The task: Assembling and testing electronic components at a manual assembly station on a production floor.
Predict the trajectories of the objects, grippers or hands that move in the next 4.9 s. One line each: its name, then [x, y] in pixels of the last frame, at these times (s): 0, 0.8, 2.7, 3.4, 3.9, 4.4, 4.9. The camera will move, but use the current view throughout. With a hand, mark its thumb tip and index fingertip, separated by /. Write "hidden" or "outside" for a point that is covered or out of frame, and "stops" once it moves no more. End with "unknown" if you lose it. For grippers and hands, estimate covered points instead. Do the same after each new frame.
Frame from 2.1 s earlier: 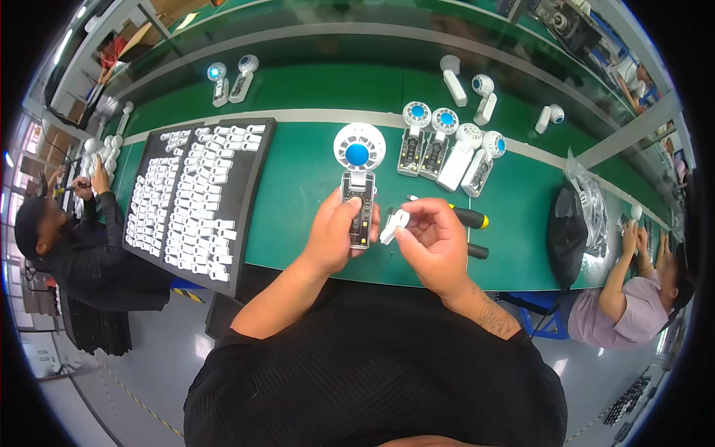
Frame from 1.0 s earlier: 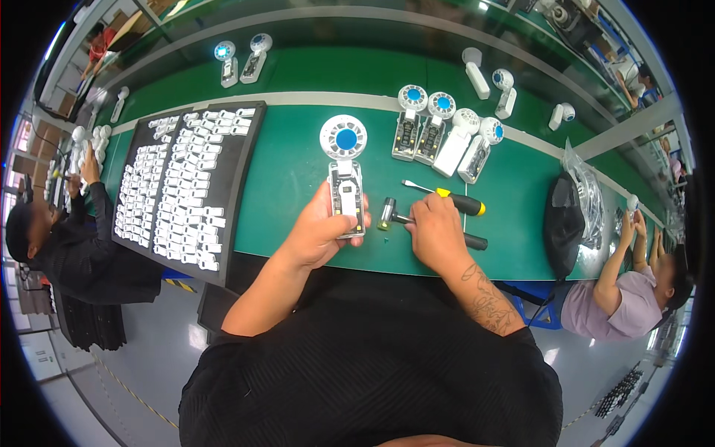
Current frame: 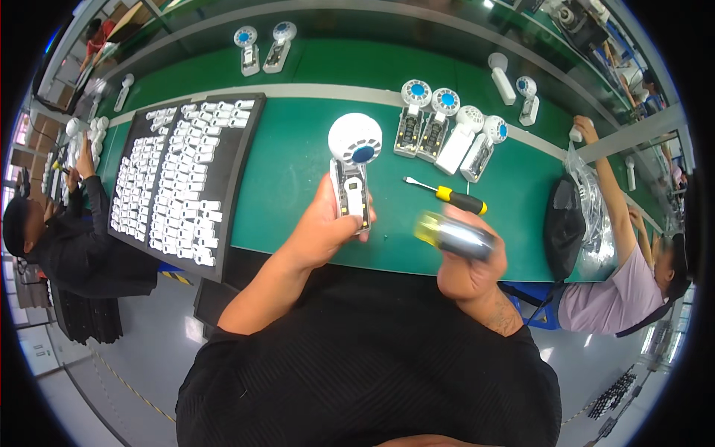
small white plastic button cover: [354, 197] [356, 204] [352, 190] [341, 189] [352, 192] [346, 189] [342, 181]
small mallet with black handle: [467, 248] [422, 208] [413, 218] [427, 204] [427, 219] [401, 222] [420, 222]
left hand: [357, 222]/[358, 174] [355, 191]/[367, 182] [351, 218]/[350, 164] [344, 194]/[353, 172] [342, 206]/[354, 159] [321, 175]/[344, 156] [318, 173]/[348, 162]
right hand: [431, 232]/[438, 204] [405, 207]/[401, 184] [426, 232]/[425, 206] [422, 206]/[419, 190] [412, 219]/[400, 195] [398, 229]/[386, 207] [401, 225]/[392, 202]

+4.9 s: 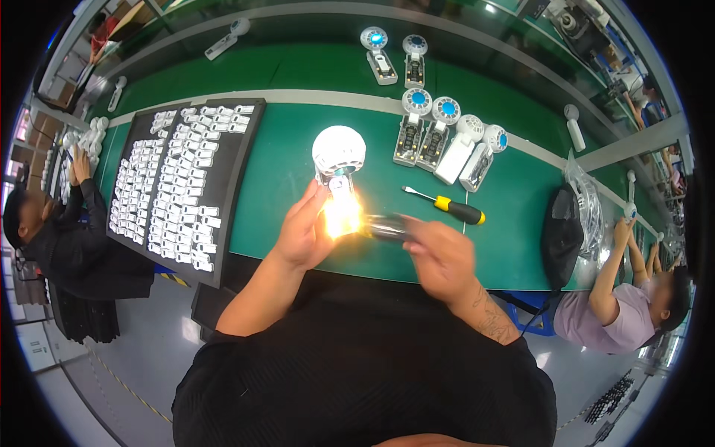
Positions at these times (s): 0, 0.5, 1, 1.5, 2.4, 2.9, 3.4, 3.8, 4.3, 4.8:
white handheld fan with blue center: [340, 178] [337, 189] [335, 191] [329, 189] [329, 192] [330, 192] [330, 188] [374, 183] [559, 100] [567, 123]
small white plastic button cover: [341, 194] [334, 205] [333, 206] [326, 208] [329, 207] [330, 207] [329, 203] [379, 206] hidden hidden
small mallet with black handle: [418, 238] [425, 214] [447, 214] [446, 215] [431, 226] [432, 227] [441, 229] [449, 230] stops
white handheld fan with blue center: [414, 61] [414, 61] [414, 61] [414, 61] [414, 61] [414, 61] [414, 61] [414, 61] [414, 61] [546, 101]
left hand: [317, 186]/[347, 175] [334, 202]/[343, 183] [332, 209]/[344, 188] [330, 205]/[340, 188] [327, 211]/[345, 188] [328, 210]/[346, 188] [331, 206]/[347, 186] [364, 203]/[382, 182] [331, 232]/[337, 209] [317, 236]/[319, 233]
right hand: [399, 240]/[390, 217] [411, 223]/[406, 203] [440, 209]/[439, 195] [438, 213]/[437, 200] [422, 228]/[426, 218] [425, 227]/[426, 218] unknown

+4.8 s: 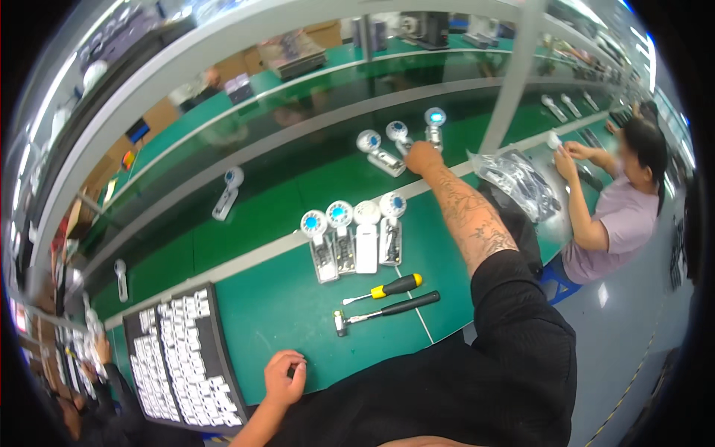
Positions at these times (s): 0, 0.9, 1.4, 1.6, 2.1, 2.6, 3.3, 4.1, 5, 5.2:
small mallet with black handle: [388, 311] [377, 312] [379, 310] [377, 311] [378, 311] [383, 317] [383, 311] [357, 306] [360, 298] [360, 299]
white handheld fan with blue center: [402, 141] [177, 341] [194, 353] [199, 355] [196, 353] [192, 350] [206, 353] [199, 348] [281, 335] [280, 328]
left hand: [301, 366]/[301, 363] [195, 362]/[179, 354] [206, 367]/[193, 363] [211, 371]/[198, 365] [213, 375]/[198, 366] [206, 372]/[200, 367] [218, 378]/[206, 365] [222, 364]/[212, 349] [284, 350]/[283, 332] [277, 338]/[281, 330]
right hand: [402, 154]/[414, 155] [379, 315]/[375, 299] [370, 320]/[370, 307] [364, 316]/[366, 307] [362, 313]/[366, 304] [365, 318]/[367, 308] [367, 313]/[368, 304] [336, 313]/[338, 304] [353, 305]/[338, 295] [351, 311]/[340, 297]

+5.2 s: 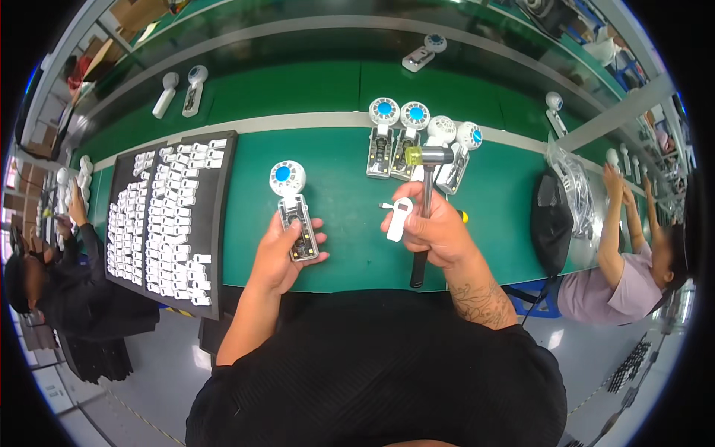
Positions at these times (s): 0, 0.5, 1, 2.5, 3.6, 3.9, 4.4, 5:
small mallet with black handle: [426, 210] [419, 221] [389, 213] [452, 272] [388, 224] [414, 217] [417, 210] [410, 222]
white handheld fan with blue center: [294, 208] [307, 207] [324, 192] [321, 185] [321, 198] [300, 204] [297, 200] [293, 202]
small white plastic button cover: [399, 219] [384, 240] [351, 224] [330, 213] [325, 221] [305, 227] [302, 222] [297, 221]
left hand: [295, 218]/[300, 211] [293, 218]/[312, 210] [340, 244]/[327, 187] [334, 246]/[321, 178] [328, 225]/[329, 192] [298, 207]/[323, 207] [302, 207]/[318, 208] [307, 216]/[315, 207]
right hand: [405, 219]/[396, 199] [388, 247]/[385, 221] [353, 229]/[359, 204] [394, 239]/[382, 225] [373, 226]/[367, 211] [402, 213]/[399, 201] [406, 206]/[406, 196] [398, 218]/[395, 208]

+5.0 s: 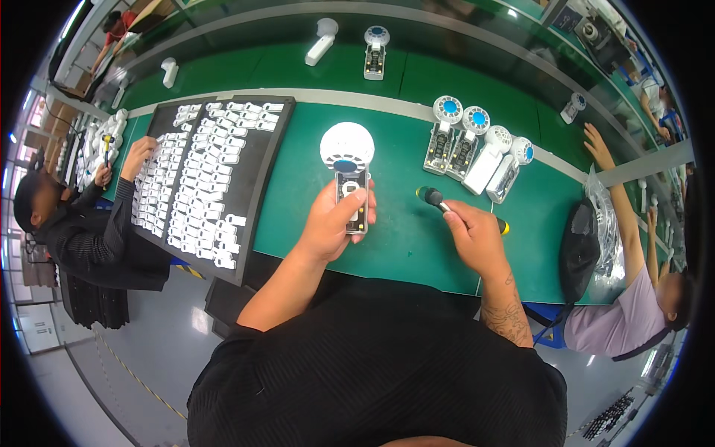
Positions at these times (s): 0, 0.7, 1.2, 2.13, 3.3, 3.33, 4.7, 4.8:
small mallet with black handle: [458, 220] [460, 225] [464, 172] [450, 240] [472, 213] stops
white handheld fan with blue center: [351, 177] [360, 183] [391, 206] [359, 186] stops
small white plastic button cover: [351, 197] [362, 205] [391, 233] [369, 209] [364, 204] [364, 203] [356, 211] [356, 212]
left hand: [363, 193]/[370, 187] [369, 221]/[373, 186] [391, 260]/[399, 203] [363, 240]/[369, 176] [365, 221]/[368, 186] [366, 219]/[370, 186] [360, 217]/[370, 184] [359, 218]/[371, 187]
right hand: [448, 214]/[445, 204] [448, 222]/[447, 209] [441, 178]/[448, 162] [428, 247]/[428, 220] [457, 210]/[453, 195] [456, 210]/[451, 197] unknown

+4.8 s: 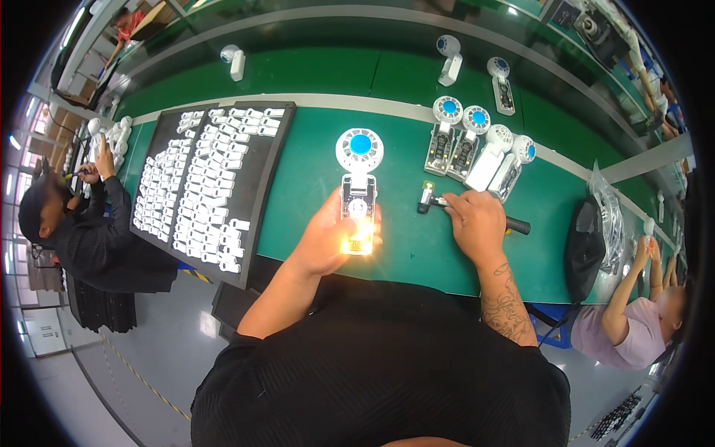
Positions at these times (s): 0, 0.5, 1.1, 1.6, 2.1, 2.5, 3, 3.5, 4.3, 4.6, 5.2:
small mallet with black handle: [471, 211] [471, 206] [471, 206] [471, 206] [471, 206] [471, 206] [471, 206] [468, 208] [447, 209] [451, 217] [460, 230]
white handheld fan with blue center: [359, 188] [362, 188] [404, 181] [427, 98] [449, 68] stops
small white plastic button cover: [357, 215] [359, 215] [366, 212] [390, 114] hidden hidden hidden hidden hidden hidden hidden
white handheld fan with blue center: [503, 86] [503, 86] [503, 86] [503, 86] [503, 86] [559, 103] [317, 196] [250, 206] [399, 244] [425, 262] [373, 185]
left hand: [360, 220]/[372, 190] [362, 222]/[375, 192] [374, 213]/[381, 189] [395, 120]/[396, 108] [336, 144]/[334, 126] [350, 195]/[351, 179] [353, 210]/[351, 185] [237, 230]/[229, 216] [381, 228]/[390, 215] [410, 240]/[424, 228] [388, 231]/[385, 186]
right hand: [452, 209]/[450, 199] [456, 212]/[454, 191] [579, 314]/[592, 284] [608, 261]/[615, 248] [582, 102]/[577, 114] [555, 122]/[561, 126] [428, 247]/[421, 211] [462, 215]/[459, 197] [418, 217]/[413, 209] [425, 235]/[416, 218] [427, 232]/[424, 206]

